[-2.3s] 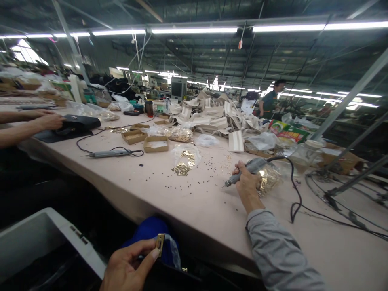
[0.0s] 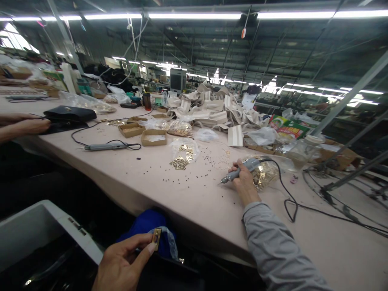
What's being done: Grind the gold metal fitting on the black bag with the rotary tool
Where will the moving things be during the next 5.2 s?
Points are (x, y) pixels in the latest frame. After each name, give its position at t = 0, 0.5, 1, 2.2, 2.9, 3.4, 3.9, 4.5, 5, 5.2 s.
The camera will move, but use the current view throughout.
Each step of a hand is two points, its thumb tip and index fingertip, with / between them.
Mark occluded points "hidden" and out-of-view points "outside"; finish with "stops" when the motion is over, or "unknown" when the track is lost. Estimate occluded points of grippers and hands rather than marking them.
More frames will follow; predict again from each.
gray corded rotary tool: (242, 170) (248, 170) (246, 170) (245, 169) (244, 169) (242, 170) (234, 196) (226, 202) (220, 206) (222, 207)
black bag with gold metal fitting: (167, 274) (168, 273) (168, 272) (166, 271) (168, 270) (170, 269) outside (166, 280) (168, 267) (174, 282)

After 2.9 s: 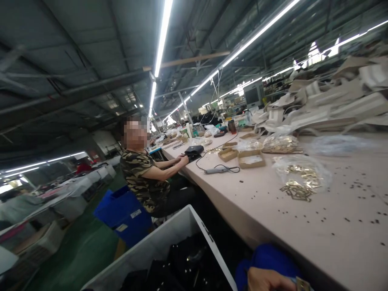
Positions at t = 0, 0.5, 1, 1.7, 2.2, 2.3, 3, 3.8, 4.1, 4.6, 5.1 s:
gray corded rotary tool: outside outside outside outside outside outside outside outside (374, 278) (340, 238) (357, 253)

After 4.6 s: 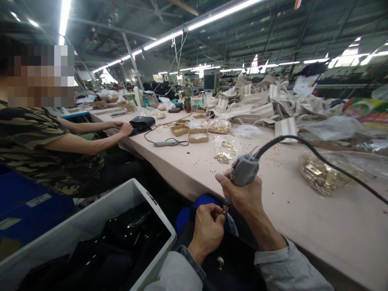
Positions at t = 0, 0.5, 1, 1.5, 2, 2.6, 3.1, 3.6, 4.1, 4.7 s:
gray corded rotary tool: (241, 175) (246, 181) (253, 184) (255, 178) (260, 177) (260, 184) (255, 185) (253, 184) (250, 183) (245, 181)
black bag with gold metal fitting: (230, 259) (231, 265) (234, 270) (234, 268) (234, 268) (234, 272) (234, 273) (234, 273) (234, 276) (234, 281)
right hand: (216, 174)/(223, 180) (222, 179)/(227, 182) (227, 180)/(232, 185) (229, 173)/(234, 176) (237, 182)/(243, 183) (231, 181)/(236, 180) (227, 181)/(232, 180) (225, 182)/(230, 182) (223, 180)/(228, 185) (218, 180)/(223, 184)

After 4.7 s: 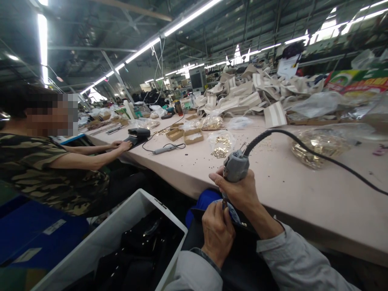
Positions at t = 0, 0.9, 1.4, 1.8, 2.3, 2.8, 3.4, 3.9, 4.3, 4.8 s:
gray corded rotary tool: (235, 171) (254, 171) (244, 178) (241, 179) (254, 173) (261, 171) (259, 171) (260, 172) (255, 173) (239, 178)
right hand: (211, 174)/(217, 177) (227, 166)/(234, 171) (219, 177)/(225, 181) (216, 178)/(223, 182) (227, 172)/(235, 172) (235, 167)/(243, 168) (234, 167)/(241, 168) (234, 168)/(243, 168) (231, 167)/(236, 169) (218, 175)/(223, 176)

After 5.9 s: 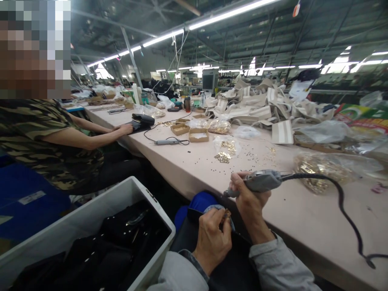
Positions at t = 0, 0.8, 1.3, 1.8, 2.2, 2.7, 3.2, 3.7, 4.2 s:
gray corded rotary tool: (255, 183) (273, 193) stops
black bag with gold metal fitting: (230, 262) (237, 270) (236, 265) stops
left hand: (226, 218)/(233, 221) (228, 216)/(233, 217) (228, 215)/(231, 216) (227, 215)/(233, 213) stops
right hand: (233, 174)/(239, 176) (247, 182)/(255, 185) (247, 180)/(257, 184) (247, 179)/(258, 182) (249, 178)/(257, 182) (252, 175)/(258, 181) stops

